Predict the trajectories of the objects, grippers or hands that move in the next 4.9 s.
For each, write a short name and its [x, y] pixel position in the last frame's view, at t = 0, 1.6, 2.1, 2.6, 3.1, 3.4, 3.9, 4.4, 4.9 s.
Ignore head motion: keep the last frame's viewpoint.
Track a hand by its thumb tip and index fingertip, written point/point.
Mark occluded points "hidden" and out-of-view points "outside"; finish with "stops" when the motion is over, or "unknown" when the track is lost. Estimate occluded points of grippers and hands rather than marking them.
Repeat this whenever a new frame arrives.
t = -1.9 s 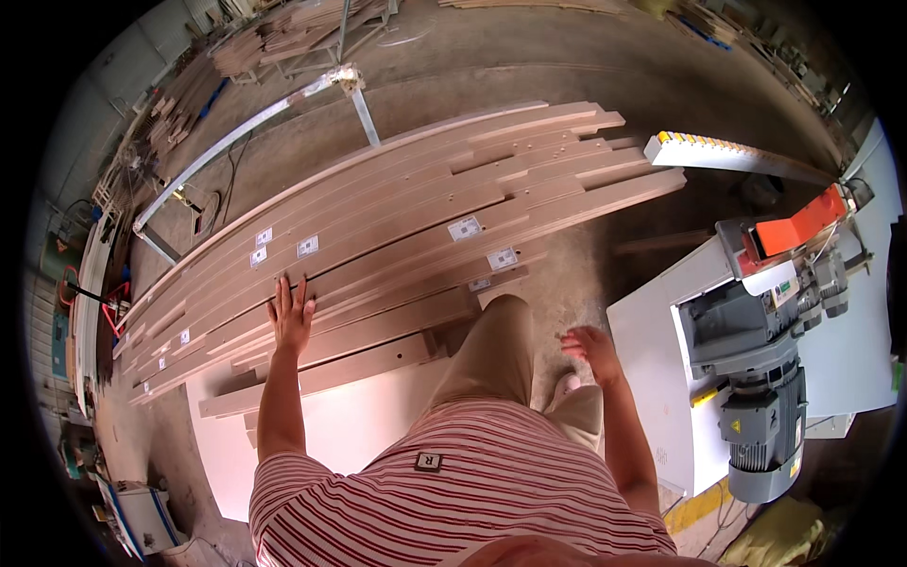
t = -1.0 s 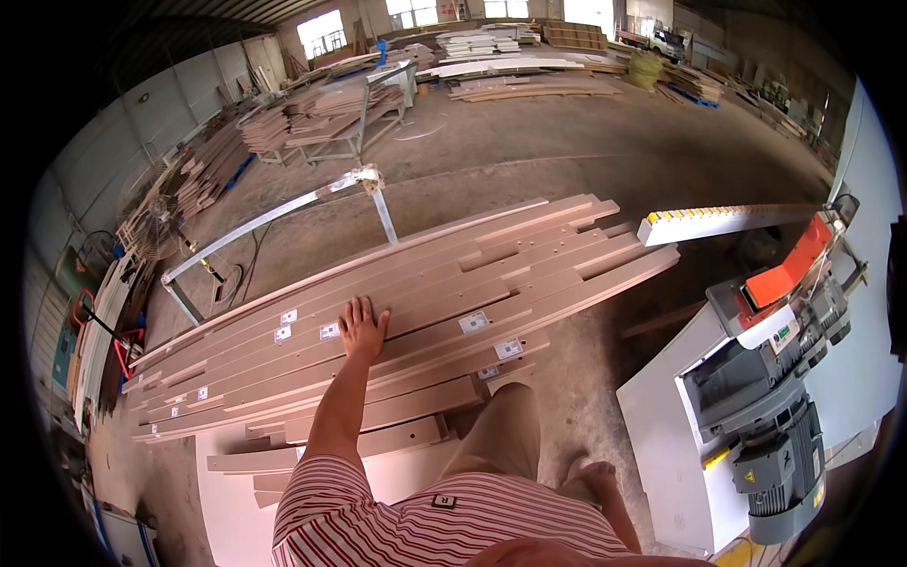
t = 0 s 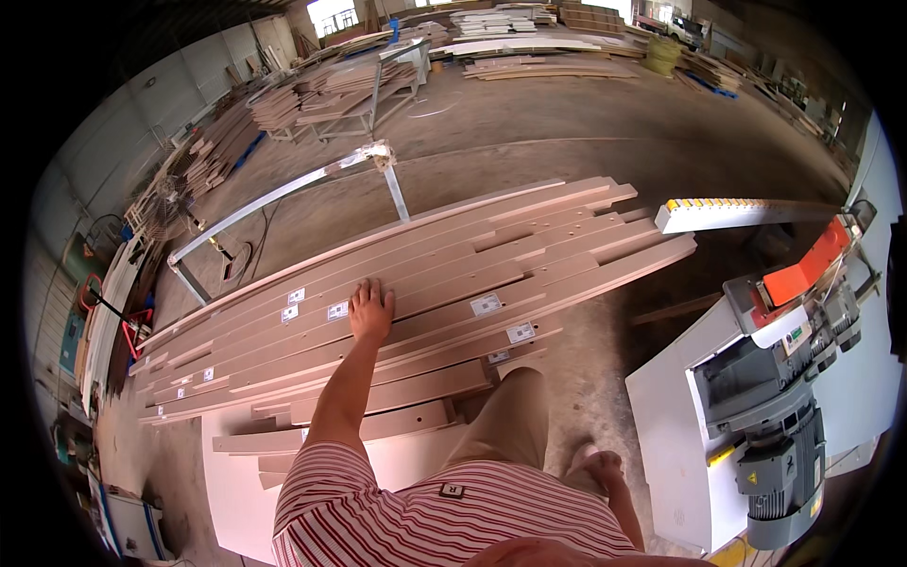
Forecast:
long pinkish-brown wooden strip: hidden hidden [769, 298] [754, 321] [733, 325] [716, 333] [681, 348] [503, 376] [395, 379]
left hand: [389, 295]/[375, 280] [384, 298]/[371, 284] [375, 297]/[364, 282] [380, 295]/[372, 284] [400, 294]/[387, 282] [572, 360]/[576, 326] [571, 402]/[584, 356] [375, 409]/[385, 380] [351, 404]/[337, 376]
right hand: [584, 468]/[601, 451] [582, 469]/[598, 453] [578, 461]/[591, 452] [741, 345]/[732, 347] [706, 348]/[700, 352] [669, 362]/[666, 365] [639, 362]/[630, 361] [630, 338]/[620, 333] [574, 406]/[568, 408]

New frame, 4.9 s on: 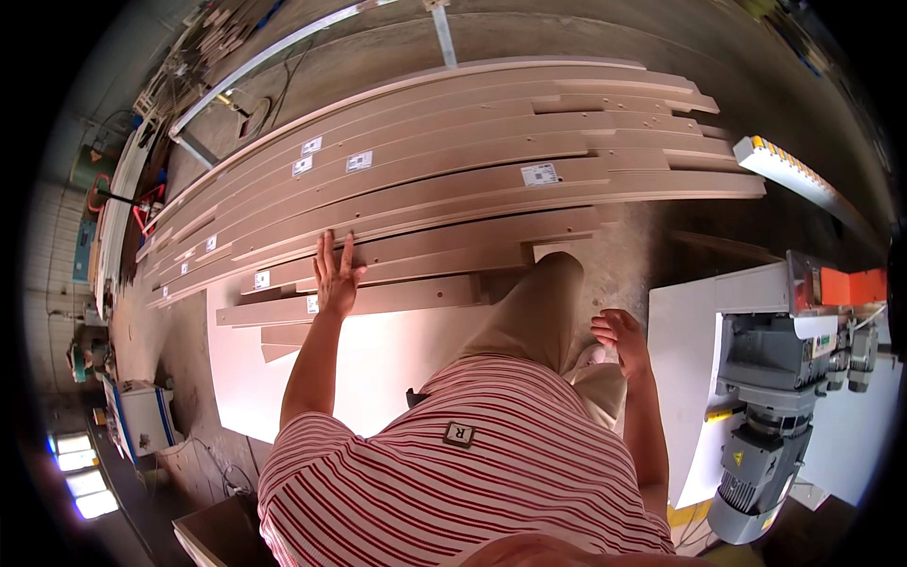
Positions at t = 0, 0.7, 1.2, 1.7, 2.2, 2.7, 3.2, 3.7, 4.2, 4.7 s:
long pinkish-brown wooden strip: [418, 244] [459, 230] stops
left hand: [365, 267]/[352, 236] [399, 159]/[383, 139] [413, 145]/[401, 125] [406, 144]/[397, 127] [404, 145]/[396, 127] [404, 145]/[395, 128] [404, 145]/[396, 128] [405, 147]/[400, 131] [397, 148]/[394, 132] [410, 146]/[404, 124]
right hand: [609, 314]/[601, 313] [600, 376]/[608, 368] [591, 378]/[607, 366] [594, 375]/[602, 365] [596, 374]/[600, 365] [595, 372]/[599, 365] [595, 372]/[599, 365] [596, 375]/[602, 366] [596, 375]/[600, 367] [596, 371]/[606, 363]

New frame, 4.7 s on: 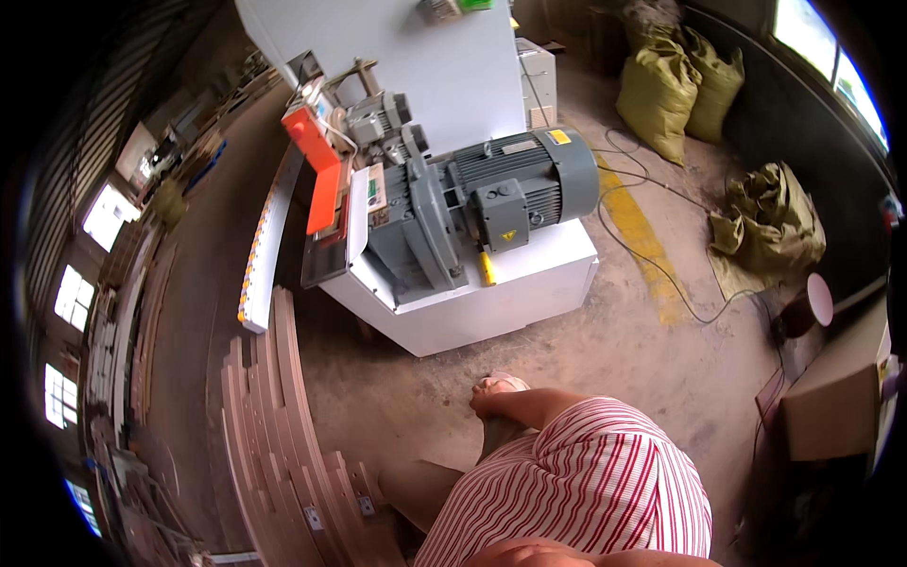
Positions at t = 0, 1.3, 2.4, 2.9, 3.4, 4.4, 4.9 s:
short pinkish-brown wooden strip: hidden [340, 235] [332, 426] outside outside outside outside
left hand: outside outside [383, 497]/[346, 484] outside outside outside outside
right hand: [485, 411]/[478, 400] [343, 288]/[349, 291] [400, 480]/[396, 483] [421, 433]/[425, 437] [455, 416]/[457, 420] [461, 417]/[465, 420] [462, 420]/[464, 423]

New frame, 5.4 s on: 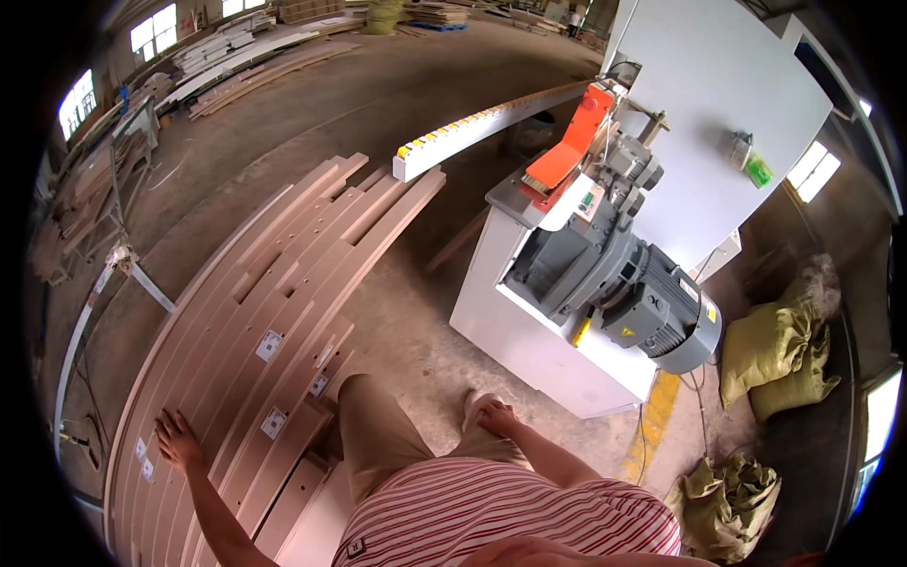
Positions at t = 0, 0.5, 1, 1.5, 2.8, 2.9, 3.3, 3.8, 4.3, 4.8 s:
pinkish-brown wooden strip with holes: hidden hidden hidden [555, 185] [492, 248] [469, 266] [433, 316] [408, 321] [386, 361] [352, 386]
left hand: [178, 418]/[161, 412] [175, 420]/[158, 417] [173, 424]/[159, 420] [172, 424]/[159, 419] [416, 332]/[401, 300] [427, 339]/[407, 304] [354, 465]/[330, 429] [357, 469]/[328, 429] [350, 435]/[375, 445] [340, 447]/[322, 435]
right hand: [478, 421]/[479, 406] [471, 419]/[469, 409] [469, 417]/[469, 408] [522, 255]/[516, 262] [429, 338]/[425, 343] [397, 380]/[391, 383] [446, 317]/[428, 320] [422, 345]/[404, 349] [399, 371]/[386, 376] [371, 391]/[370, 396]

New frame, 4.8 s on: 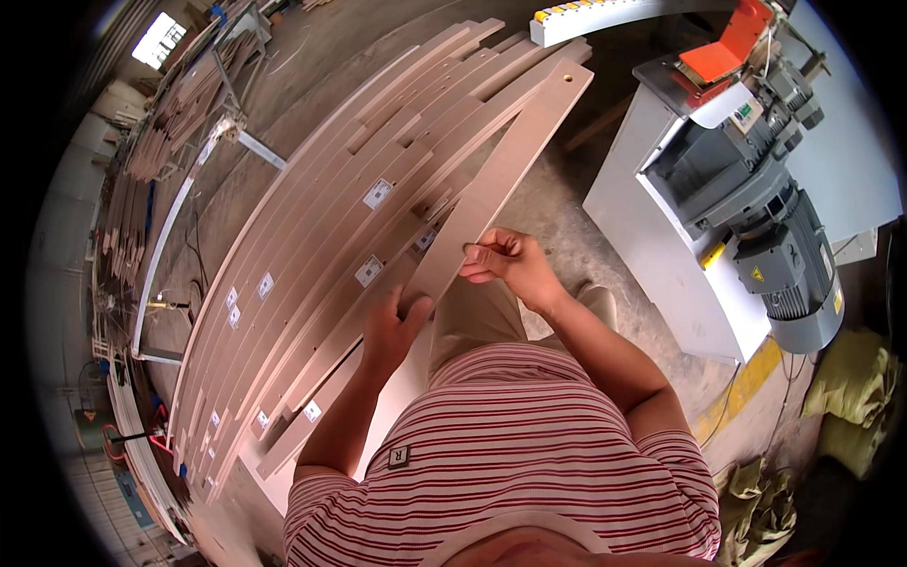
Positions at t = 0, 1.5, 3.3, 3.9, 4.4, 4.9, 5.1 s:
pinkish-brown wooden strip with holes: [455, 241] [334, 308] stops
left hand: [428, 304]/[413, 288] [307, 337]/[283, 321] [299, 243]/[282, 236] stops
right hand: [473, 248]/[471, 254] [554, 275]/[550, 278] [720, 524]/[697, 545] [715, 548]/[691, 559] outside/[707, 541] [678, 169]/[668, 174] [633, 182]/[624, 188]

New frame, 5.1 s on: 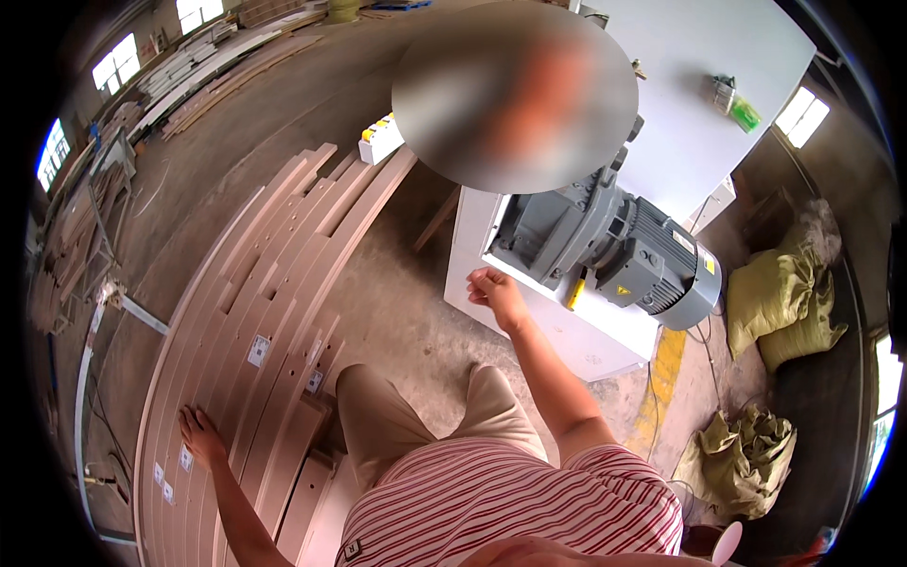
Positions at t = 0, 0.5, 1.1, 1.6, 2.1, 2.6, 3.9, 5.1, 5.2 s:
pinkish-brown wooden strip with holes: hidden [526, 152] [504, 181] [440, 260] [381, 329] [278, 432] [261, 439] stops
left hand: [199, 412]/[183, 405] [198, 412]/[183, 406] [199, 413]/[185, 407] [296, 344]/[294, 331] [387, 369]/[359, 319] [243, 558]/[225, 542] [208, 403]/[183, 404] [199, 396]/[179, 392] [201, 397]/[181, 394]
right hand: [478, 269]/[473, 278] [512, 197]/[501, 209] [475, 218]/[475, 226] [433, 285]/[434, 292] [375, 385]/[370, 386] [347, 339]/[337, 336] [485, 376]/[486, 373] [473, 394]/[473, 382] [473, 396]/[473, 381]

